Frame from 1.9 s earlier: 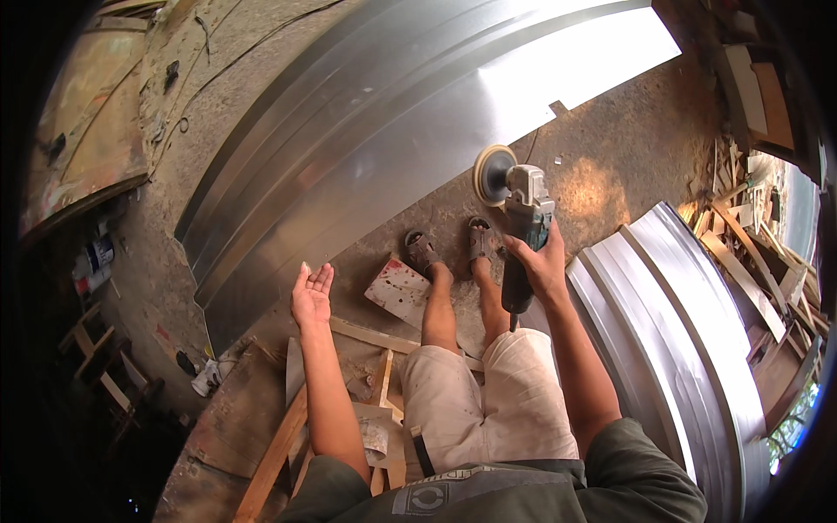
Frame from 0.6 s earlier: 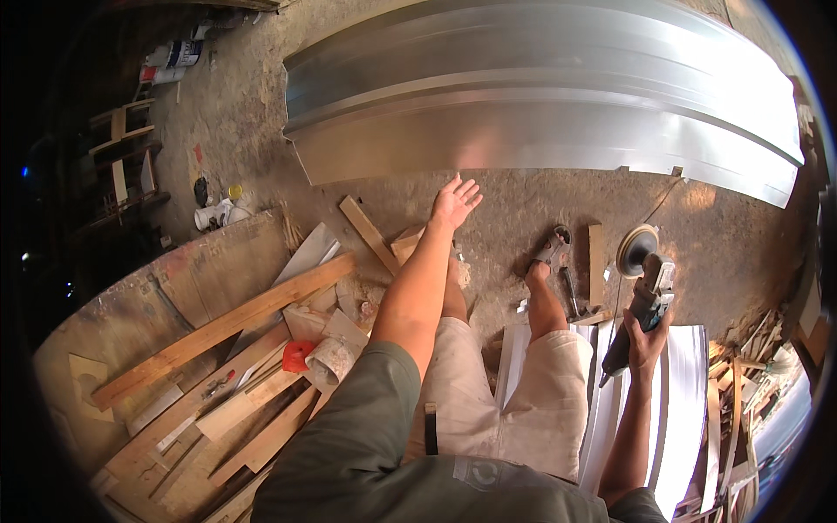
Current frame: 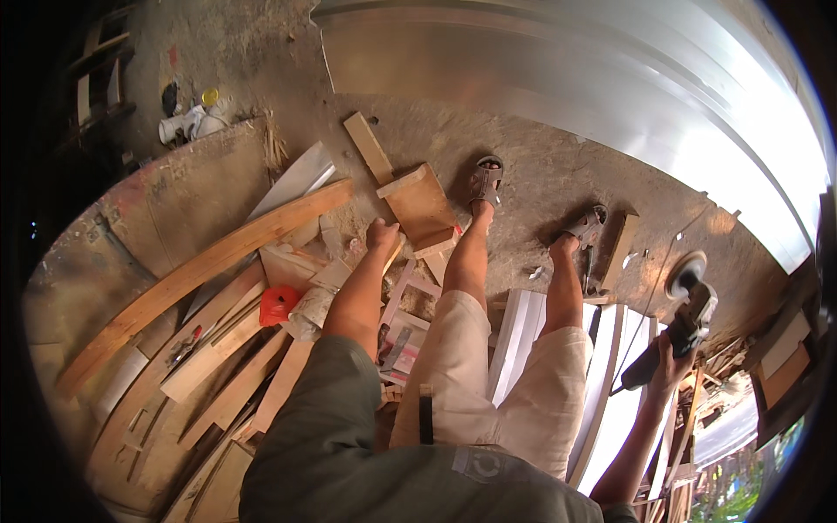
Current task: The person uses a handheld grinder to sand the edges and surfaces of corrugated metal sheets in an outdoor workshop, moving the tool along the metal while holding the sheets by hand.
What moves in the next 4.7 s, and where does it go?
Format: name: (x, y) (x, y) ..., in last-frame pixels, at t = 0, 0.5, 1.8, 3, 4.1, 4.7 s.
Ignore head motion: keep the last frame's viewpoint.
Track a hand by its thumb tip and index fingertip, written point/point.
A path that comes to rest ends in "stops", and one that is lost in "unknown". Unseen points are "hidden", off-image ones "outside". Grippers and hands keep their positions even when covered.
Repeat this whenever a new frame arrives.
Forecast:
handheld angle grinder: (681, 329) (673, 327) (691, 327) (676, 321) (674, 275) (630, 255)
long corrugated metal sheet: (615, 78) (615, 78) (615, 78) (587, 54) (631, 44) (631, 10)
small paint-stained wooden stool: (418, 207) (428, 200) (405, 184) (391, 182) hidden hidden
left hand: (399, 224)/(387, 221) (430, 176)/(403, 168) (426, 178)/(409, 149) (354, 66)/(354, 75) (310, 49)/(320, 46) (336, 37)/(335, 38)
right hand: (669, 334)/(685, 326) (666, 324)/(678, 321) (685, 326)/(697, 319) (662, 318)/(679, 320) (661, 262)/(675, 275) (611, 244)/(636, 256)

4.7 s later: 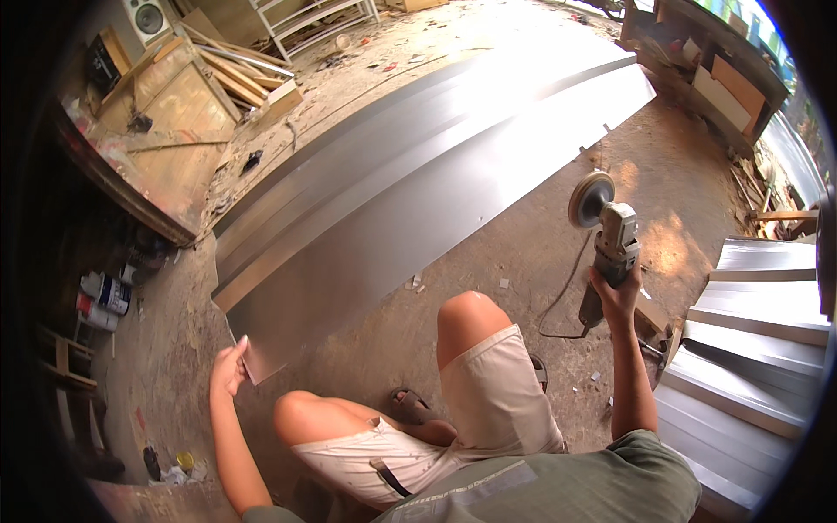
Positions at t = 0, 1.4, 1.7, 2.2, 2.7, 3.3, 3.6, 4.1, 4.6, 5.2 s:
handheld angle grinder: (611, 251) (416, 327) (422, 315) (473, 281) (518, 253) (561, 225) (580, 213) (568, 225) (543, 243) (502, 267)
long corrugated metal sheet: (425, 173) (410, 158) (417, 162) (420, 150) (432, 149) (434, 145) (434, 144) (425, 149) (423, 156) (420, 162)
left hand: (243, 339)/(246, 346) (302, 319)/(305, 309) (297, 321)/(301, 308) (289, 319)/(295, 304) (290, 319)/(294, 307) (284, 321)/(290, 308) (287, 324)/(292, 309) (287, 323)/(293, 309) (296, 323)/(299, 311) (301, 322)/(302, 310)
right hand: (593, 271)/(614, 246) (432, 360)/(435, 311) (436, 352)/(443, 301) (472, 319)/(492, 273) (508, 282)/(529, 250) (548, 237)/(564, 221) (569, 220)/(580, 209) (557, 235)/(569, 220) (531, 262)/(547, 241) (492, 299)/(510, 272)

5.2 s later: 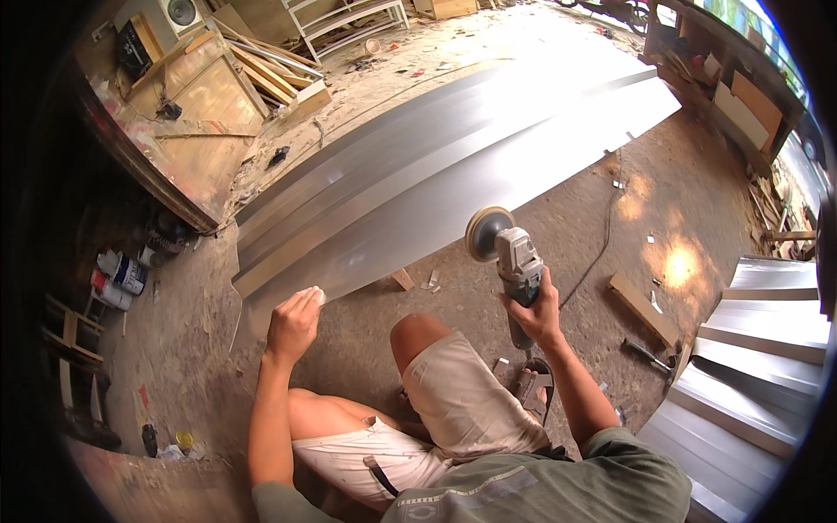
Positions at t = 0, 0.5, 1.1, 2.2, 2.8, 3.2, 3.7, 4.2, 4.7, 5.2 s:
handheld angle grinder: (517, 265) (477, 285) (440, 310) (455, 227) (394, 338) (373, 367) (341, 376) (342, 373) (351, 372) (351, 366)
long corrugated metal sheet: (445, 163) (438, 165) (423, 176) (380, 210) (399, 195) (394, 202) (397, 200) (399, 199) (399, 198) (409, 198)
left hand: (318, 304)/(319, 293) (319, 301)/(320, 293) (328, 307)/(328, 295) (280, 320)/(282, 322) (295, 306)/(299, 305) (302, 318)/(303, 313) stops
right hand: (505, 296)/(524, 271) (470, 323)/(492, 282) (447, 344)/(467, 294) (445, 274)/(469, 222) (401, 376)/(410, 326) (391, 398)/(390, 352) (368, 406)/(360, 364) (369, 403)/(362, 359) (375, 403)/(369, 360) (377, 396)/(372, 353)

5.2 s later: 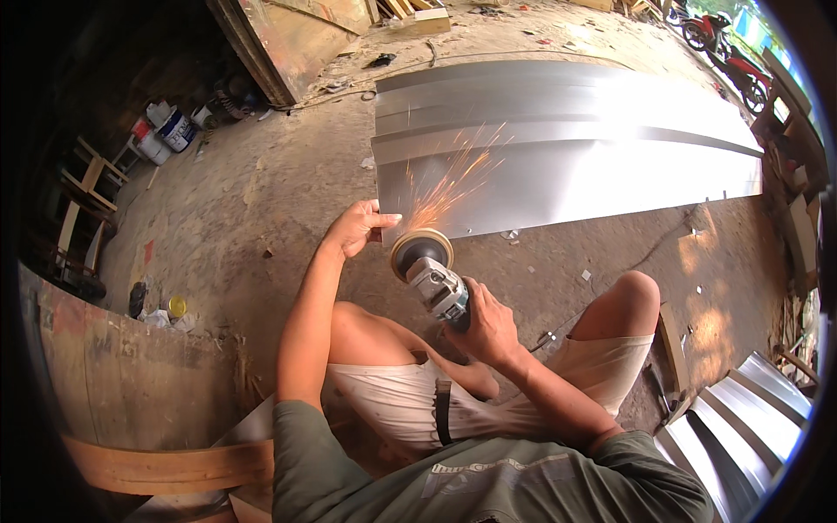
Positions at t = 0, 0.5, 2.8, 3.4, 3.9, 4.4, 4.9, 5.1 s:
handheld angle grinder: (437, 284) (459, 279) (580, 252) (587, 246) (507, 263) (518, 262) (561, 256) (589, 257)
long corrugated metal sheet: (569, 146) (571, 147) (571, 149) (571, 144) (586, 142) (595, 140) stops
left hand: (397, 216)/(396, 214) (390, 215)/(391, 214) (406, 204)/(357, 177) (425, 215)/(430, 204) (424, 206)/(425, 197) (418, 203)/(425, 192) (414, 198)/(423, 186) (411, 201)/(422, 191)
right hand: (450, 325)/(466, 278) (467, 320)/(488, 274) (553, 275)/(583, 261) (557, 274)/(591, 256) (499, 305)/(535, 261) (508, 303)/(545, 263) (542, 289)/(579, 261) (566, 276)/(595, 264)

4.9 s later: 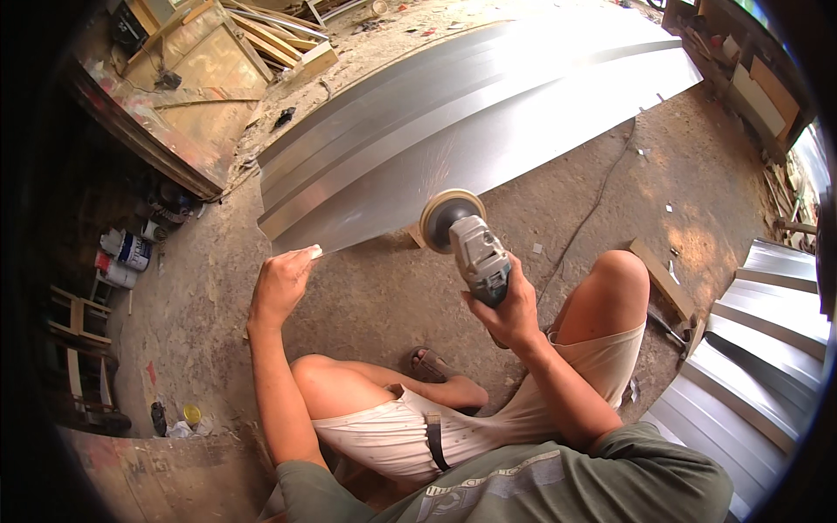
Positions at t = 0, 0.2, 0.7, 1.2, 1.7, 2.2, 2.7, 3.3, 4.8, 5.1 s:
handheld angle grinder: (477, 255) (508, 243) (584, 209) (577, 207) (404, 293) (353, 328) (352, 324) (434, 280) (645, 175) (652, 176)
long corrugated metal sheet: (464, 120) (464, 119) (462, 133) (428, 145) (423, 145) (419, 138) (421, 140) (440, 144) (474, 128) (489, 120)
left hand: (313, 260)/(318, 246) (313, 264)/(319, 249) (346, 297)/(347, 258) (296, 261)/(274, 263) (310, 275)/(316, 276) (316, 272)/(319, 273) (316, 272)/(319, 274) (303, 275)/(307, 279) (441, 237)/(452, 214) (434, 219)/(441, 204)
right hand: (470, 295)/(499, 252) (490, 273)/(519, 247) (610, 205)/(586, 193) (582, 211)/(581, 189) (420, 333)/(425, 273) (383, 359)/(372, 306) (382, 354)/(372, 304) (442, 321)/(459, 268) (639, 175)/(647, 166) (644, 176)/(652, 169)

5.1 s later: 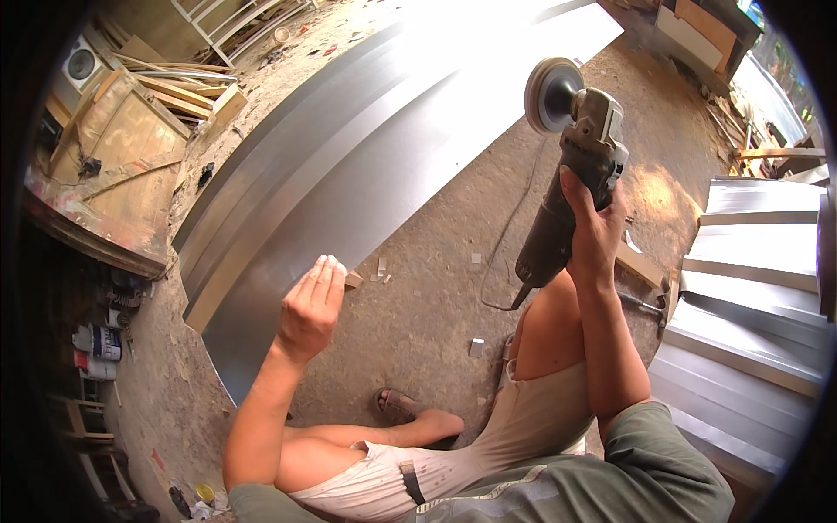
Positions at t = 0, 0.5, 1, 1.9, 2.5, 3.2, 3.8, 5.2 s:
handheld angle grinder: (579, 173) (586, 175) (594, 176) (625, 180) (619, 171) (637, 182) (631, 183) (505, 204)
long corrugated metal sheet: (373, 150) (372, 139) (373, 156) (394, 147) (391, 144) (392, 131) (383, 135) (424, 105)
left hand: (335, 284)/(337, 266) (311, 275)/(320, 250) (402, 306)/(408, 286) (504, 131)/(507, 129) (511, 132)/(514, 132) (492, 167)/(492, 156) (487, 186)/(487, 170) (397, 215)/(406, 216)
right hand: (567, 176)/(578, 162) (574, 178)/(584, 163) (584, 177)/(595, 164) (620, 181)/(628, 177) (611, 178)/(622, 174) (672, 190)/(637, 164) (667, 188)/(631, 163) (501, 244)/(516, 197)

